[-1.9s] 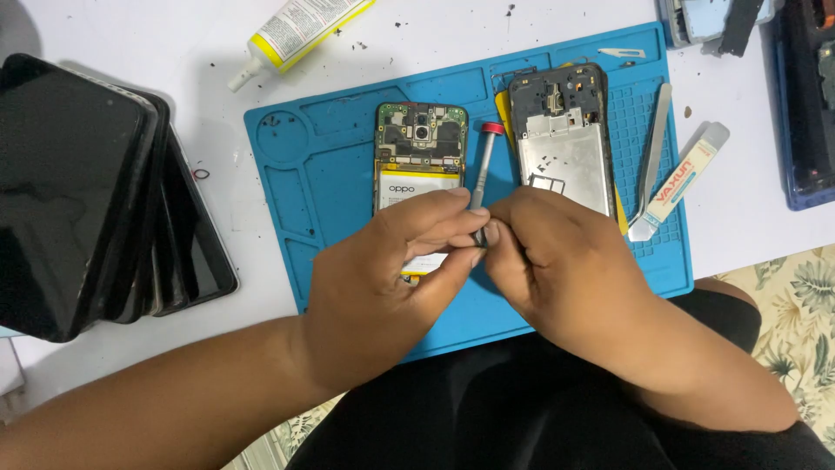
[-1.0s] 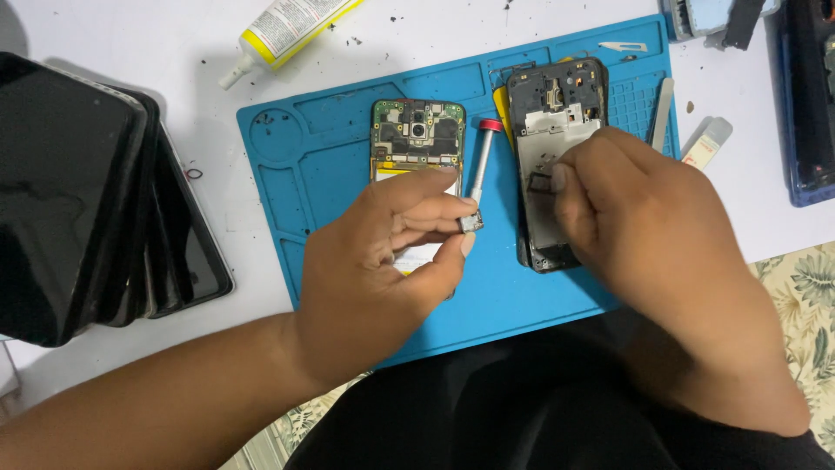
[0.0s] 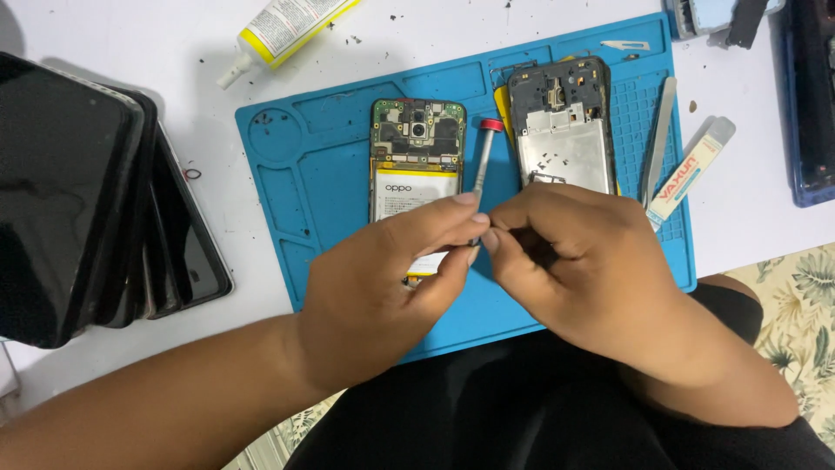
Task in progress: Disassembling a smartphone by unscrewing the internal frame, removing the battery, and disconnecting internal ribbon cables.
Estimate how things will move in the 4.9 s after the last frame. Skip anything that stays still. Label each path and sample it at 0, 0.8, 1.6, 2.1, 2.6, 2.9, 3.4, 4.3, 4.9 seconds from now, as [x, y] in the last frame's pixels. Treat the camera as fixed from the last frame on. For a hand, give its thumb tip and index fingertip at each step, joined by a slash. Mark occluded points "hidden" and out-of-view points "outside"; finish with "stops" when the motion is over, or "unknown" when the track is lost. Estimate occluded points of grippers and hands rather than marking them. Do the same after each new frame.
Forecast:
black phone back frame with metal plate: [564, 157] [564, 157] [564, 157] [564, 157] [564, 157] [564, 157] [564, 157] [556, 163] [568, 135]
small square metal phone component: [476, 240] [467, 219] [475, 236] [477, 238] [473, 230] [474, 226] [479, 244] [471, 226] [463, 214]
left hand: [469, 246]/[467, 207] [459, 241]/[444, 167] [466, 248]/[459, 181] [458, 243]/[452, 177] [464, 254]/[434, 157] [465, 249]/[437, 155] [473, 256]/[461, 178] [464, 248]/[445, 164] [458, 240]/[439, 159]
right hand: [489, 233]/[492, 240] [549, 191]/[549, 206] [490, 231]/[490, 234] [497, 223]/[506, 243] [516, 221]/[517, 237] [572, 173]/[580, 185] [496, 234]/[502, 242] [496, 196]/[594, 92] [541, 171]/[603, 55]

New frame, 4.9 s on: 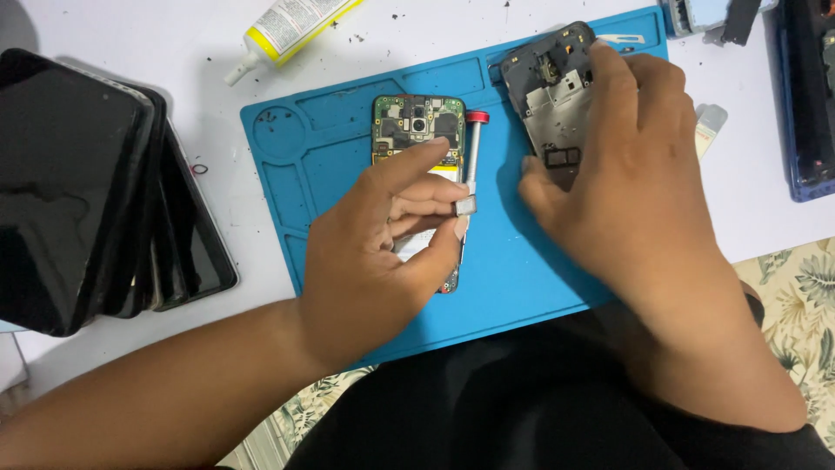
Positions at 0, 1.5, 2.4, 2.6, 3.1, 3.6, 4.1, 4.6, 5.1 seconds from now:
opened Oppo smartphone: [417, 176] [421, 189] [436, 178] [435, 188] [426, 179] [456, 220] [465, 228] [457, 218] [459, 218]
black phone back frame with metal plate: [566, 127] [570, 110] stops
small square metal phone component: [465, 205] hidden hidden hidden hidden [450, 75] stops
left hand: [460, 229]/[440, 149] [461, 254]/[420, 198] [412, 223]/[325, 147] [431, 215]/[456, 140] [402, 149]/[464, 120] [430, 187]/[470, 166] [442, 199]/[475, 167] [432, 194]/[463, 155] [431, 192]/[466, 156]
right hand: [541, 165]/[600, 50] [453, 73]/[452, 60] [465, 78]/[457, 64] [482, 78]/[474, 61] [662, 85]/[693, 79] [518, 212]/[506, 185] [507, 206]/[513, 195] [496, 184]/[496, 188] [499, 191]/[507, 181]

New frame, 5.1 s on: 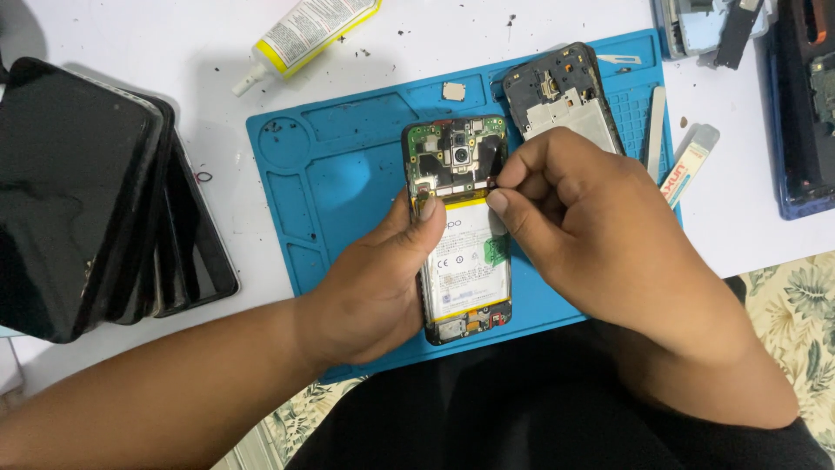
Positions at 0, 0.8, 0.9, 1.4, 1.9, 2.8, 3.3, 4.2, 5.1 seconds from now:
opened Oppo smartphone: [461, 231] [457, 227] [458, 227] [454, 221] [429, 233] [414, 246] [414, 241] [405, 230] [409, 223]
white and yellow battery: [466, 258] [466, 258] [466, 258] [466, 258] [439, 262] [419, 276] [421, 276] [418, 282] [646, 127]
left hand: [435, 206]/[468, 170] [429, 194]/[469, 166] [428, 194]/[469, 168] [424, 182]/[491, 164] [346, 171]/[493, 195] [332, 168]/[478, 228] [326, 165]/[472, 216] [318, 163]/[468, 206] [323, 151]/[459, 170]
right hand: [500, 206]/[508, 197] [507, 204]/[489, 188] [518, 201]/[499, 187] [530, 238]/[535, 211] [480, 243]/[499, 248] [478, 262]/[486, 276] [484, 259]/[488, 271] [448, 303]/[458, 287] [674, 138]/[705, 98]

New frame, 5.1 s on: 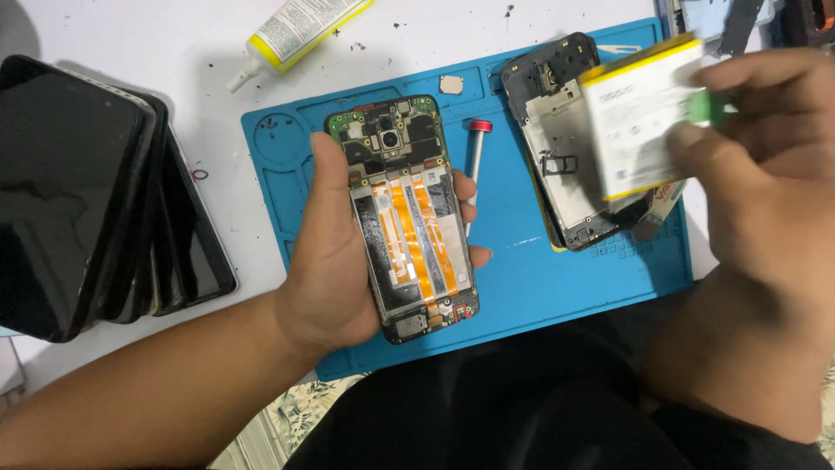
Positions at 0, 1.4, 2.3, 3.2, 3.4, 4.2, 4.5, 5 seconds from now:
opened Oppo smartphone: [404, 218] [410, 219] [411, 217] [415, 192] stops
white and yellow battery: [646, 117] [556, 168] stops
curved metal tweezers: [656, 134] [656, 134] [644, 97] outside outside [408, 60] [420, 60] [460, 25]
left hand: [316, 146]/[454, 164] [319, 142]/[454, 153] [314, 139]/[460, 144] [338, 125]/[450, 106] [334, 126]/[460, 110] [332, 132]/[461, 130] [333, 132]/[459, 128] [325, 126]/[450, 110]
right hand: [676, 129]/[707, 87] [673, 137]/[675, 118] [670, 143]/[688, 84] [601, 49]/[590, 21] [546, 86]/[540, 46] [519, 133]/[530, 109] [516, 141]/[522, 117] [522, 103]/[540, 74]

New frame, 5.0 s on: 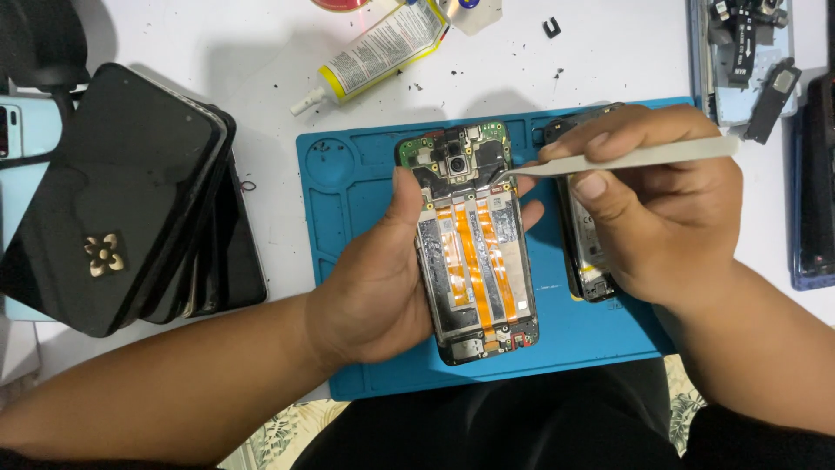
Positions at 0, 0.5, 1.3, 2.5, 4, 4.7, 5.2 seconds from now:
opened Oppo smartphone: [468, 242] [468, 238] [469, 239] [470, 240] [471, 244] [477, 256] [480, 259]
curved metal tweezers: [620, 159] [622, 166] [597, 157] [594, 198] [583, 178] [598, 193] [607, 178]
left hand: [401, 171]/[509, 165] [397, 168]/[512, 169] [397, 168]/[512, 168] [411, 175]/[512, 183] [406, 173]/[518, 175] [417, 181]/[527, 190] [422, 185]/[530, 194]
right hand: [585, 175]/[607, 153] [582, 178]/[605, 159] [565, 181]/[571, 155] [543, 206]/[560, 185] [543, 201]/[547, 178] [551, 212]/[551, 193] [556, 208]/[562, 186]

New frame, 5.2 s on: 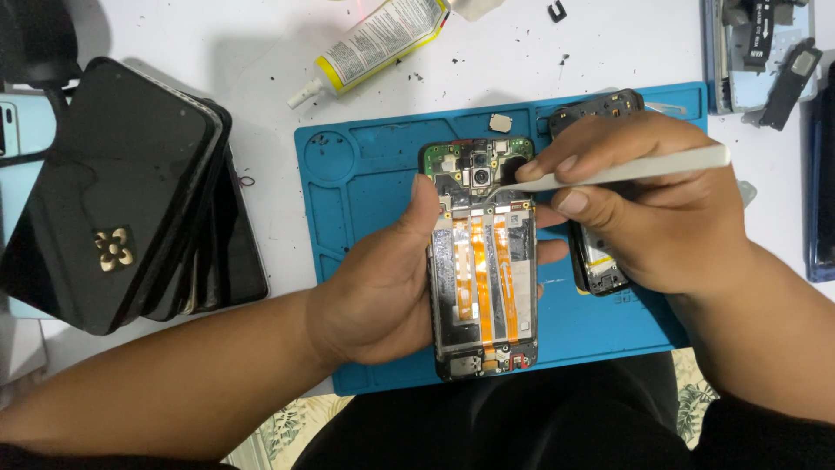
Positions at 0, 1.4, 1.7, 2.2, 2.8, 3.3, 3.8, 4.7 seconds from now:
opened Oppo smartphone: [481, 256] [447, 196] [445, 189] [444, 187] [447, 189] [461, 207] [456, 192] [447, 193]
curved metal tweezers: [613, 171] [695, 139] [684, 140] [662, 134] [695, 131] hidden hidden [669, 139]
silver screwdriver with red cap: hidden [522, 183] [522, 183] [522, 183] [522, 183] [522, 183] [522, 183] [638, 83]
left hand: [420, 180]/[533, 187] [354, 147]/[450, 103] [346, 147]/[457, 107] [349, 147]/[480, 125] [352, 149]/[482, 126] [371, 171]/[479, 134] [362, 159]/[465, 115] [336, 156]/[462, 114]
right hand: [559, 203]/[566, 179] [688, 126]/[652, 119] [675, 144]/[628, 136] [636, 147]/[633, 102] [652, 156]/[625, 95] [698, 136]/[717, 81] [585, 194]/[570, 172] [687, 98]/[704, 76]

